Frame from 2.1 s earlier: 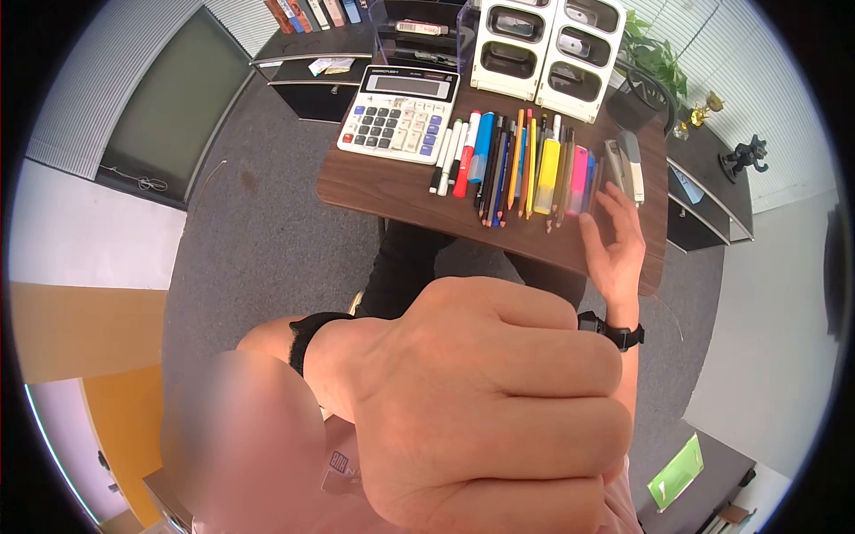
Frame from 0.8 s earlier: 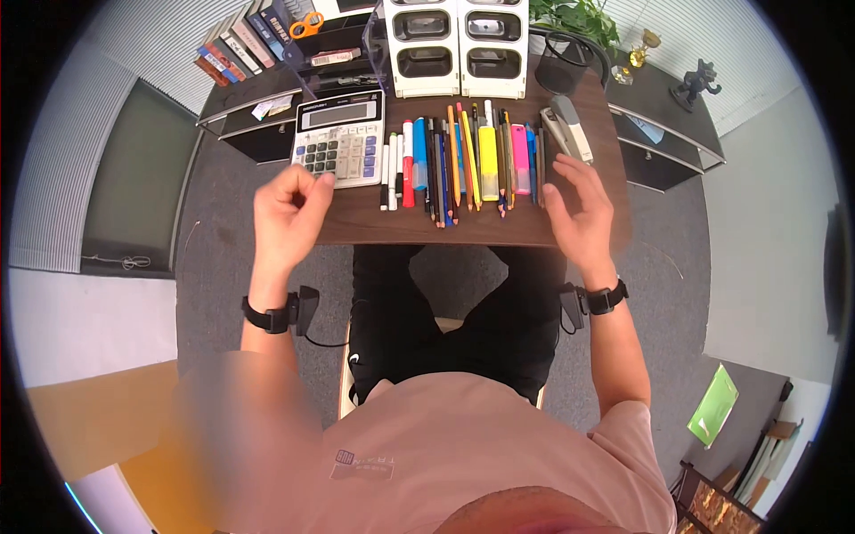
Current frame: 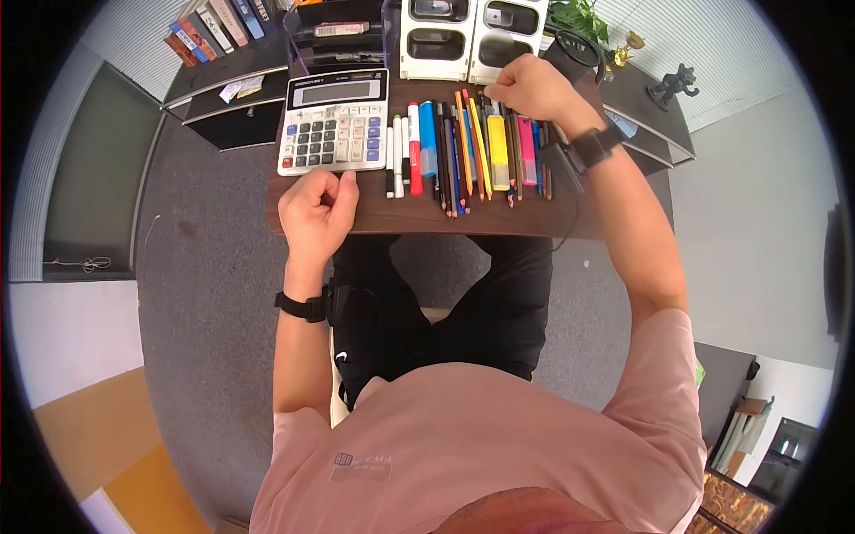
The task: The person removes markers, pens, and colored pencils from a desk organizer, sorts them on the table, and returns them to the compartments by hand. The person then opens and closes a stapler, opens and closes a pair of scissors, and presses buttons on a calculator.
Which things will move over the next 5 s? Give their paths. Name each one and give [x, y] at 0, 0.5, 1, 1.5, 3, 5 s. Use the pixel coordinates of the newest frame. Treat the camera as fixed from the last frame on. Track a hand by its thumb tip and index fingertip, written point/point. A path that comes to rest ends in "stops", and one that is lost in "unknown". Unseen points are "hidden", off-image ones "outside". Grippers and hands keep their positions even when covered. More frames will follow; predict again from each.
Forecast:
white pen: [496, 111] [497, 113] [496, 112] [496, 111] [521, 101] [589, 200]
right hand: [489, 90]/[504, 91] [480, 92]/[498, 97] [484, 87]/[497, 97] [489, 97]/[506, 93] [536, 70]/[535, 67] [606, 187]/[605, 178]

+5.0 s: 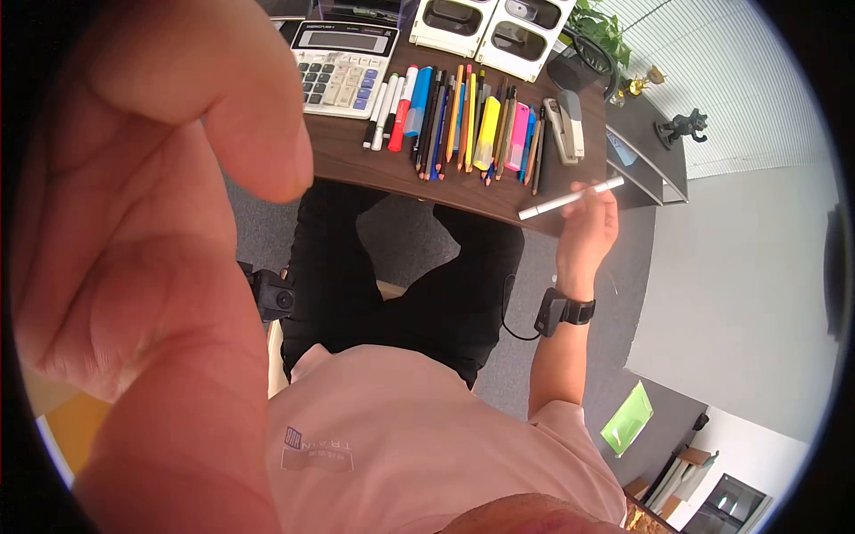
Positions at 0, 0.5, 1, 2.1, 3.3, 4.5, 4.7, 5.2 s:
white pen: [570, 199] [569, 199] [569, 200] [567, 199] [569, 203] [590, 204] [674, 162] [617, 54]
left hand: [57, 305]/[79, 218] [31, 282]/[44, 239] [167, 530]/[138, 299] [127, 440]/[109, 120] [282, 388]/[281, 392] [299, 400]/[290, 401] [302, 353]/[300, 355] [375, 128]/[366, 134]
right hand: [591, 190]/[592, 182] [589, 191]/[589, 182] [591, 190]/[588, 182] [593, 188]/[586, 183] [592, 195]/[587, 190] [613, 195]/[607, 191] [700, 174]/[692, 168] [622, 47]/[627, 56]

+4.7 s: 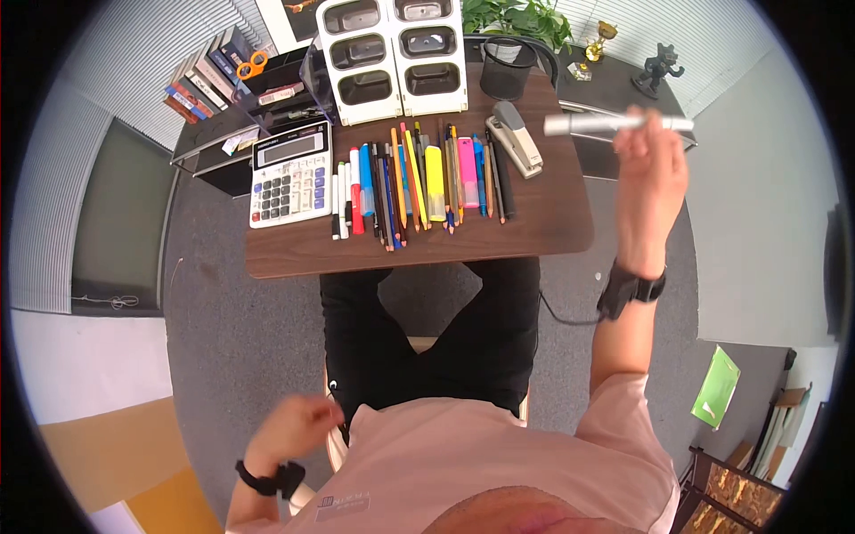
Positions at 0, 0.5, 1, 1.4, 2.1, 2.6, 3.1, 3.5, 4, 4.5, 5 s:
white pen: [617, 124] [530, 37] [505, 55] stops
left hand: [335, 418]/[336, 420] [329, 225]/[326, 231] stops
right hand: [654, 121]/[644, 119] [529, 26]/[542, 31] [535, 25]/[547, 23] [509, 186]/[511, 178] [518, 198]/[519, 196] [519, 195]/[521, 194] [518, 196]/[520, 197] [515, 197]/[516, 198] [515, 197]/[517, 195] [512, 192]/[514, 187] [368, 230]/[364, 192]

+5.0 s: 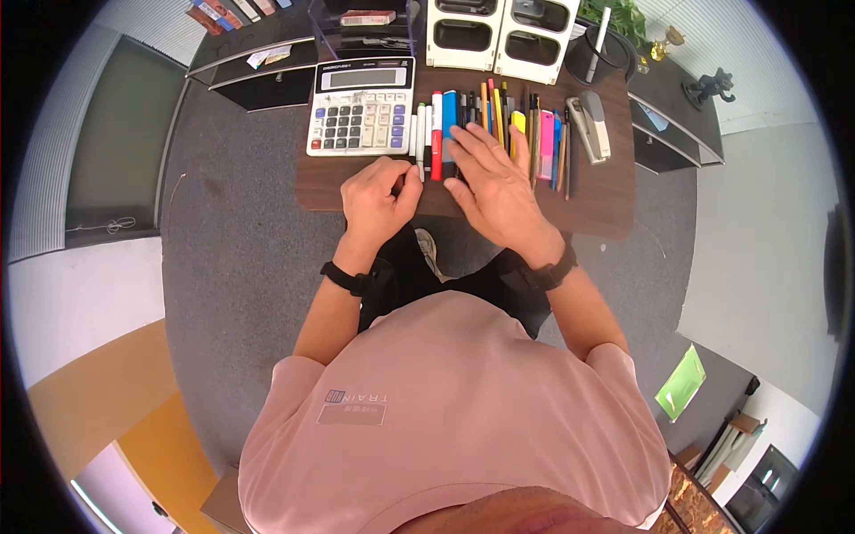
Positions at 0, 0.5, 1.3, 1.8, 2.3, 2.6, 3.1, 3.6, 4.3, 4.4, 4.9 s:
dark blue marker: [469, 152] [469, 152] [471, 157] [472, 159] [470, 160] [471, 158] [513, 131] [490, 213] [692, 58] [673, 46] [618, 56]
left hand: [413, 167]/[409, 169] [414, 168]/[409, 171] [413, 168]/[409, 171] [414, 168]/[409, 173] [415, 168]/[410, 173] [415, 170]/[410, 173] [415, 172]/[410, 169] [482, 210]/[483, 188] [427, 177]/[428, 161] [426, 178]/[426, 162] [423, 174]/[421, 156]
right hand: [452, 183]/[454, 145] [488, 175]/[491, 137] [476, 201]/[466, 105] [482, 206]/[454, 109] [475, 202]/[457, 110] [472, 201]/[458, 108] [503, 181]/[534, 69] [520, 262]/[469, 154] [695, 51]/[694, 48] [678, 37]/[678, 38] [621, 32]/[625, 38]

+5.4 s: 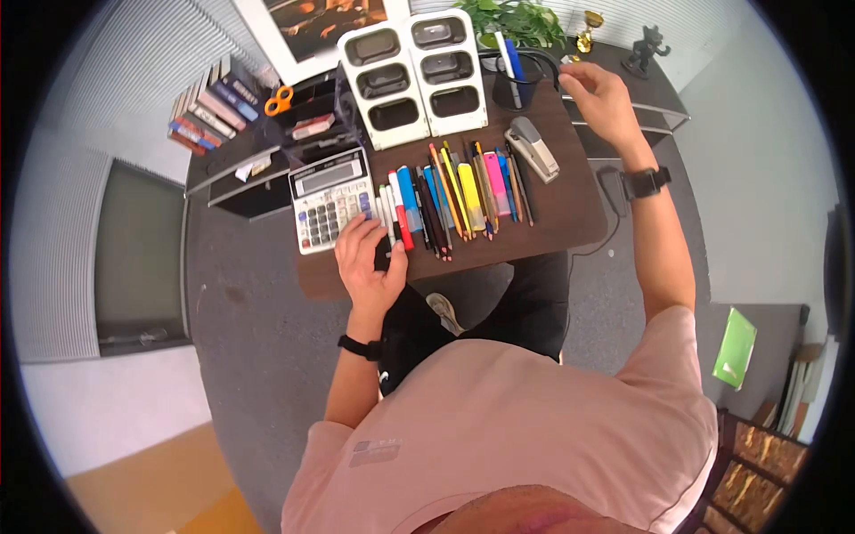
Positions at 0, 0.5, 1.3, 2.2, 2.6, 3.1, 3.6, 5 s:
white marker with red cap: [401, 211] [401, 211] [400, 216] [427, 258] [422, 238] [562, 37] [514, 57] [507, 78]
left hand: [397, 245]/[385, 230] [387, 242]/[376, 226] [380, 243]/[374, 229] [424, 259]/[401, 224] [409, 247]/[407, 230] [389, 251]/[360, 219] [378, 246]/[343, 216] [381, 241]/[361, 221]
right hand: [562, 78]/[562, 68] [438, 221]/[419, 185] [415, 249]/[377, 178] [449, 304]/[407, 193] [418, 278]/[400, 214] [557, 35]/[560, 32] [504, 56]/[520, 59] [542, 193]/[540, 190]

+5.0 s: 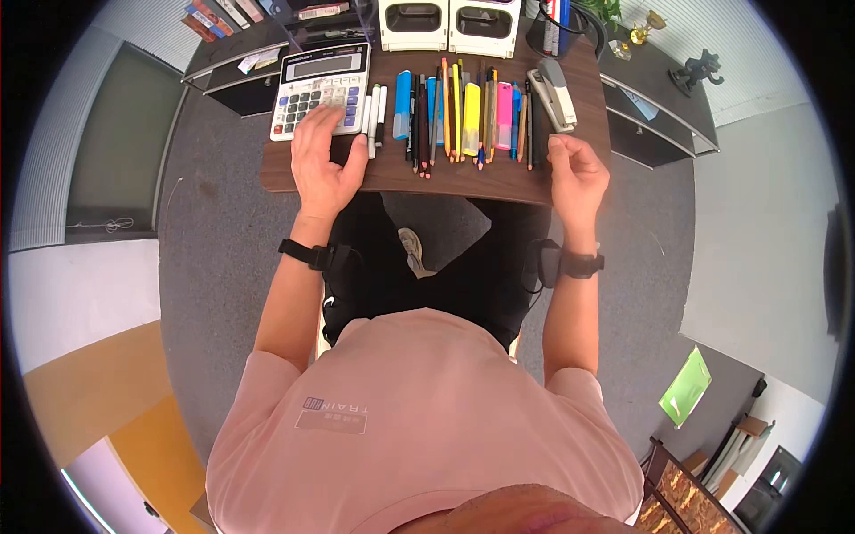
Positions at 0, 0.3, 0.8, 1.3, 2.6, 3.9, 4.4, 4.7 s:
light blue highlighter: [402, 105] [402, 105] [402, 105] [402, 105] [401, 101] [384, 65] outside outside
left hand: [359, 139]/[342, 111] [359, 139]/[350, 126] [362, 141]/[353, 127] [363, 143]/[355, 124] [407, 128]/[382, 128] [368, 82]/[354, 70] outside outside

